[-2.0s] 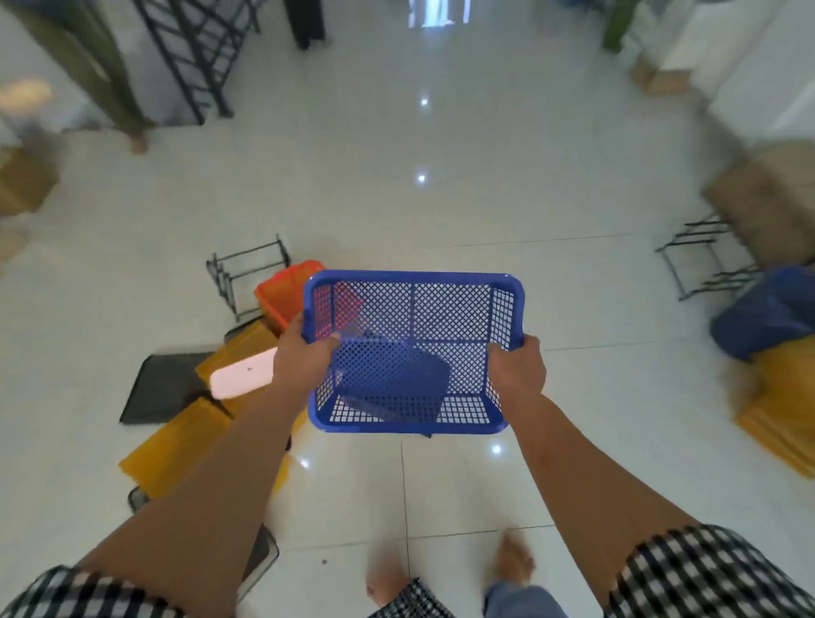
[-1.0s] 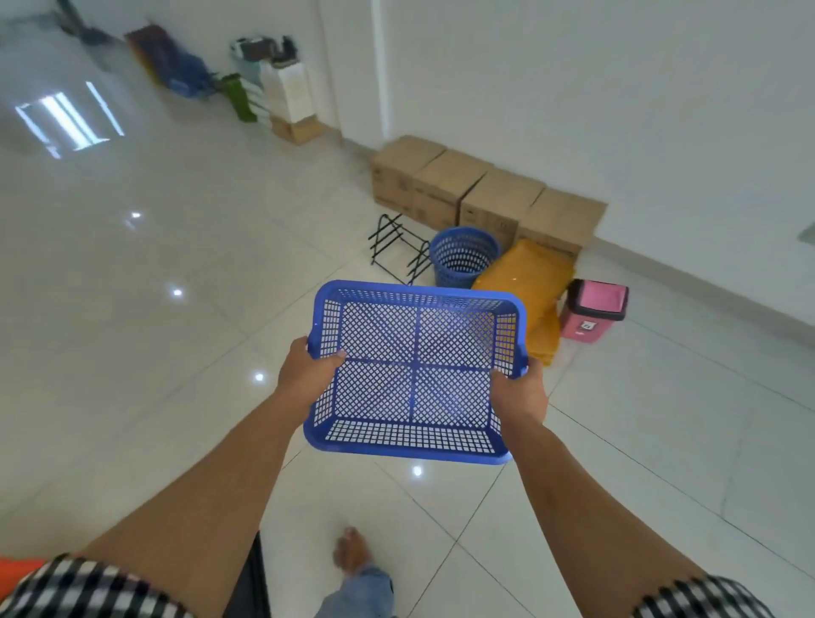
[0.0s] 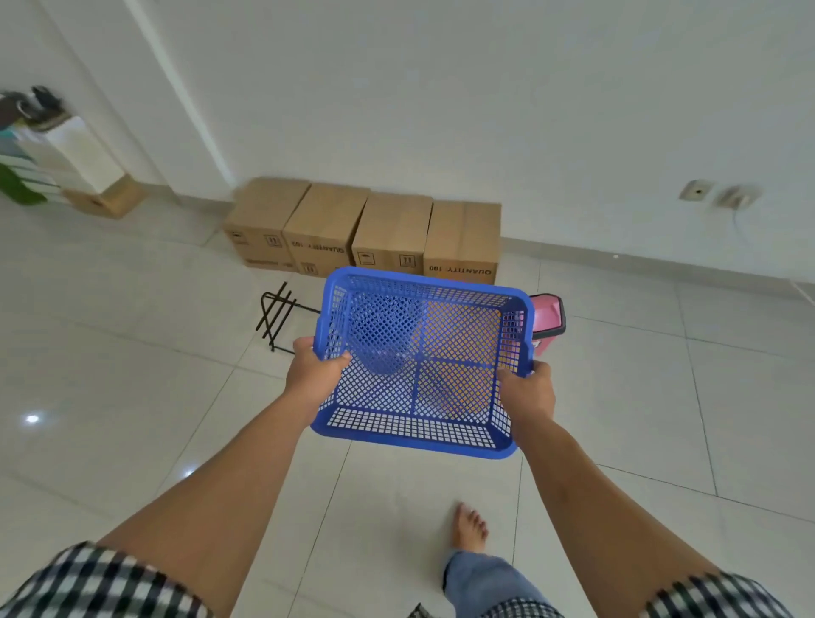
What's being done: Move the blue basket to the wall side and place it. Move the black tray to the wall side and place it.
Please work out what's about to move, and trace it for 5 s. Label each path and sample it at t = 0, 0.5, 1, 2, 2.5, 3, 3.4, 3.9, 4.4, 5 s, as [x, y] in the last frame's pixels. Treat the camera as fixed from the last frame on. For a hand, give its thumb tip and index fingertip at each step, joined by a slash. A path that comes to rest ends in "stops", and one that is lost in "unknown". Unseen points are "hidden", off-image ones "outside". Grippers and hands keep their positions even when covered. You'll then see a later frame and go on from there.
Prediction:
blue rectangular basket: [422, 361] [449, 329] [455, 328] [454, 356] [457, 349] [457, 341] [457, 341] [457, 341] hidden hidden
left hand: [346, 354]/[324, 344] [397, 279]/[381, 272] [406, 253]/[396, 248] [424, 282]/[416, 283] [428, 282]/[417, 282] [404, 257]/[382, 255] [376, 284]/[332, 288] [330, 491]/[247, 522] outside unknown
right hand: [503, 369]/[522, 364] [524, 290]/[535, 291] [505, 269]/[515, 272] [497, 293]/[510, 298] [498, 291]/[514, 293] [453, 254]/[460, 238] [406, 249]/[395, 226] [343, 394]/[304, 354] outside unknown

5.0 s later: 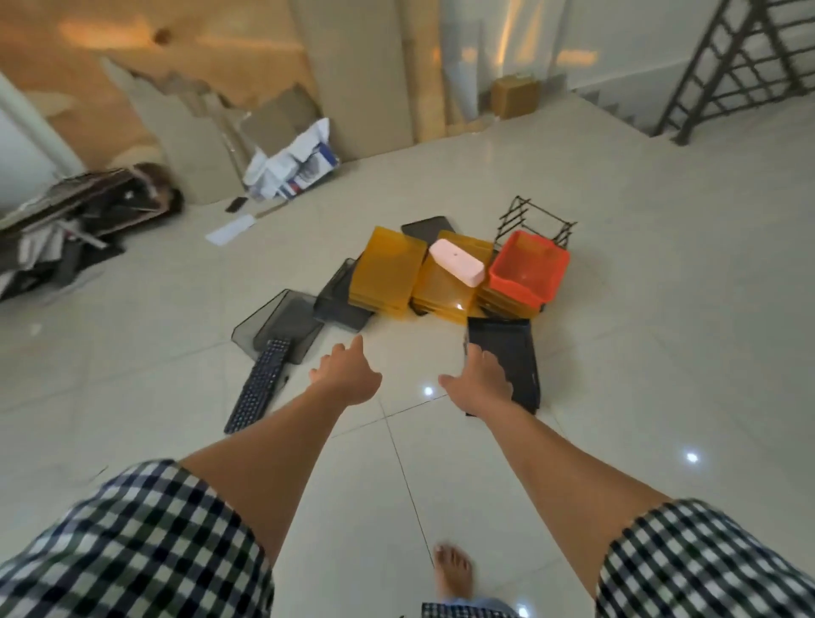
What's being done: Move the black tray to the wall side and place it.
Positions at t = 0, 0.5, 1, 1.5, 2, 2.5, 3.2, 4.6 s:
black plastic tray: [507, 361] [507, 361] [507, 361] [507, 361] [507, 361] [498, 359] [496, 365] [705, 248]
left hand: [377, 373]/[356, 333] [308, 339]/[283, 313] [392, 297]/[385, 273] [496, 297]/[486, 280] [489, 335]/[476, 325] [475, 356]/[462, 354] [451, 398]/[444, 393] [644, 212]/[665, 215]
right hand: [439, 374]/[469, 345] [366, 327]/[386, 303] [449, 299]/[477, 290] [545, 303]/[568, 303] [536, 346]/[553, 349] [524, 364]/[532, 369] [530, 368]/[528, 373] [763, 283]/[746, 301]

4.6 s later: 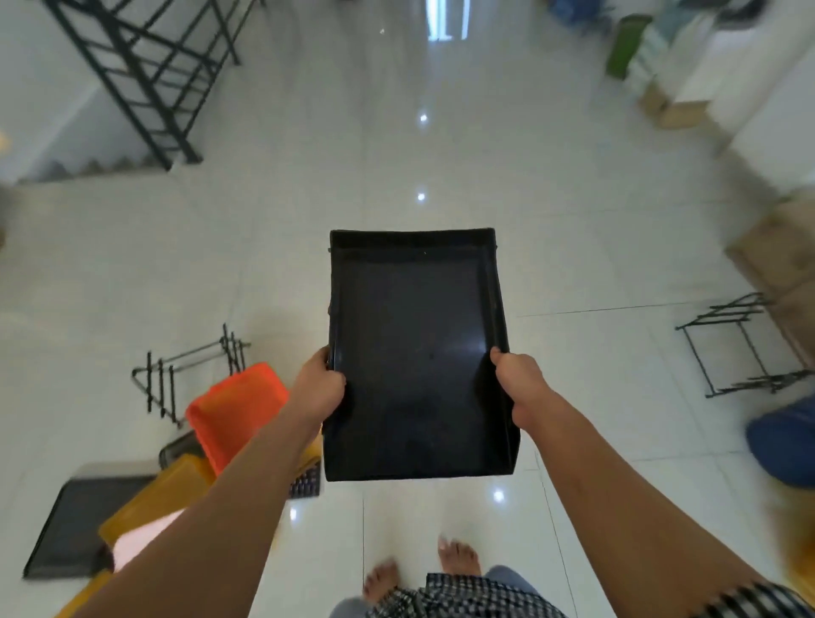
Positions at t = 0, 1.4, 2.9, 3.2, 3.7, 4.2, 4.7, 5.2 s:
black plastic tray: [418, 356] outside outside [805, 166] [757, 177] [711, 212] [681, 262] [682, 276]
left hand: [335, 386]/[348, 359] outside [777, 148]/[780, 150] [769, 133]/[773, 135] [737, 140]/[741, 144] [691, 184]/[695, 186] [664, 242]/[664, 244] [659, 261]/[657, 262]
right hand: [493, 350]/[492, 362] outside outside outside [800, 189]/[787, 197] [747, 224]/[741, 227] [713, 268]/[714, 274] [707, 281]/[717, 291]

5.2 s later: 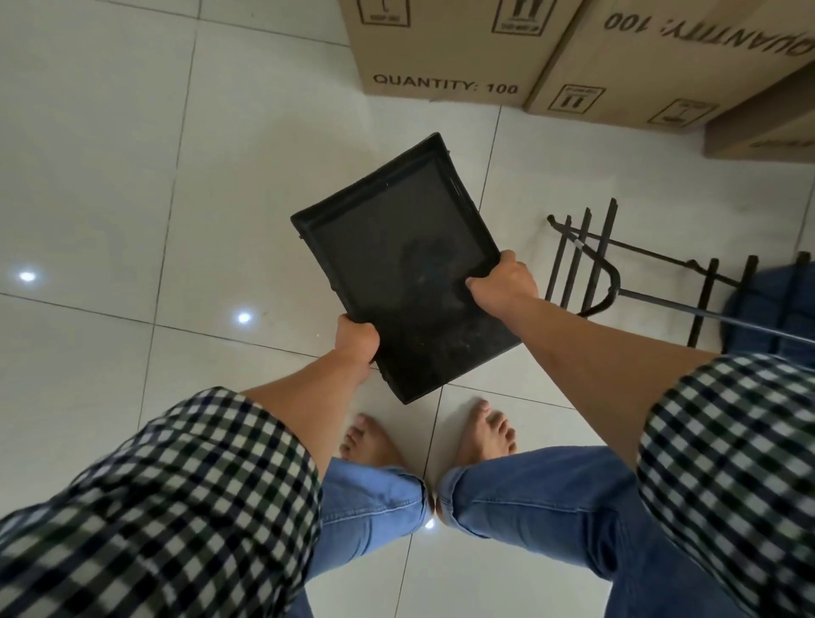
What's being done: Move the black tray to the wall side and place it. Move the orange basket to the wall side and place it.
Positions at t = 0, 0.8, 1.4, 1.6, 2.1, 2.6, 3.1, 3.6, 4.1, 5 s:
black plastic tray: [410, 268] [437, 314] [437, 314] [437, 314] [437, 314] hidden hidden hidden hidden hidden
left hand: [369, 332]/[364, 317] [631, 528]/[560, 205] unknown
right hand: [469, 279]/[495, 262] outside unknown

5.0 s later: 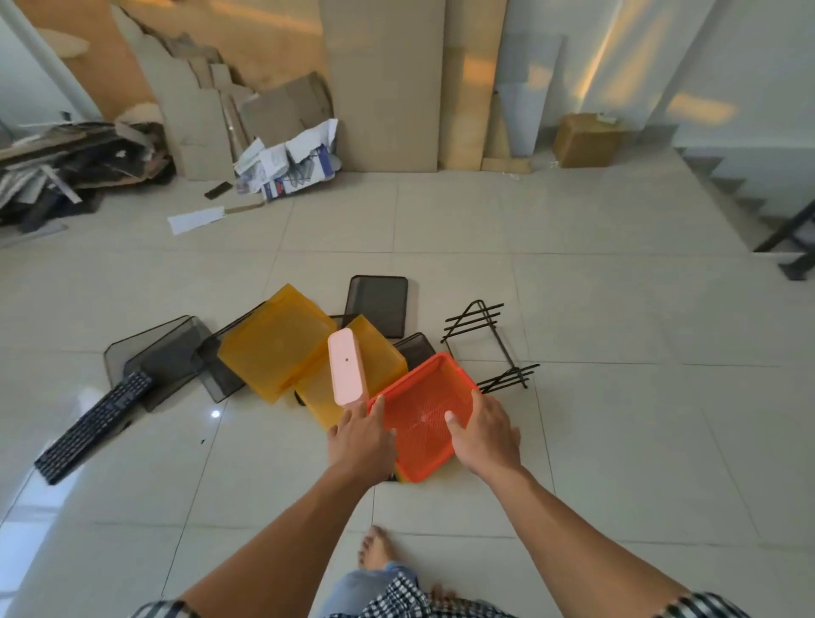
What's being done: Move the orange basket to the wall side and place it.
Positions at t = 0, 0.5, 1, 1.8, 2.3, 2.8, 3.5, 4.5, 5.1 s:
orange rectangular basket: [425, 415] [425, 415] [425, 415] [427, 413] [427, 417] [413, 390] [331, 420] outside hidden
left hand: [393, 422]/[381, 390] [410, 385]/[397, 364] [437, 378]/[417, 369] [405, 428]/[392, 432] [398, 437]/[390, 449] [370, 424]/[361, 436] [304, 540]/[268, 557] unknown
right hand: [448, 406]/[475, 387] [452, 370]/[472, 359] [480, 336]/[491, 329] [461, 382]/[470, 375] [457, 388]/[469, 381] [452, 340]/[457, 336] [363, 329]/[348, 311] outside unknown

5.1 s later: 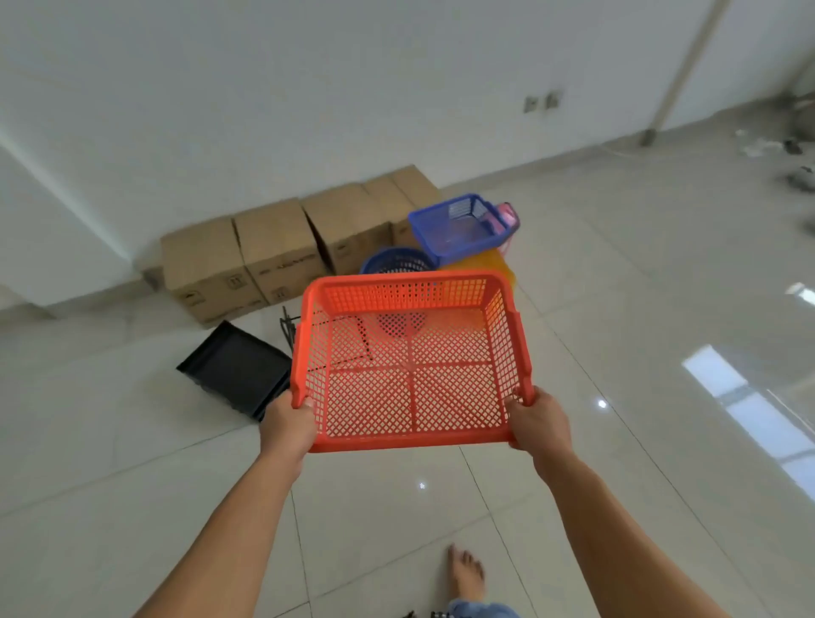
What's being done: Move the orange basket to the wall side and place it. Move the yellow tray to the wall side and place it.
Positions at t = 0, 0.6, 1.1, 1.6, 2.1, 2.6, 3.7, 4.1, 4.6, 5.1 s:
orange rectangular basket: [411, 361] [273, 333] [174, 328] [151, 311] [173, 308] [206, 337] [177, 310] [177, 310] hidden hidden
left hand: [305, 398]/[311, 395] [193, 400]/[202, 397] [99, 393]/[109, 387] [92, 363]/[97, 361] [136, 359]/[136, 355] [181, 383]/[182, 385] [153, 290]/[150, 279] [196, 267]/[207, 248] [316, 370]/[349, 340] outside
right hand: [512, 396]/[507, 396] [363, 324]/[358, 329] [256, 327]/[263, 317] [227, 309]/[240, 300] [234, 299]/[244, 293] [257, 326]/[265, 318] [196, 288]/[222, 267] [226, 274]/[263, 265] [334, 405]/[380, 429] outside

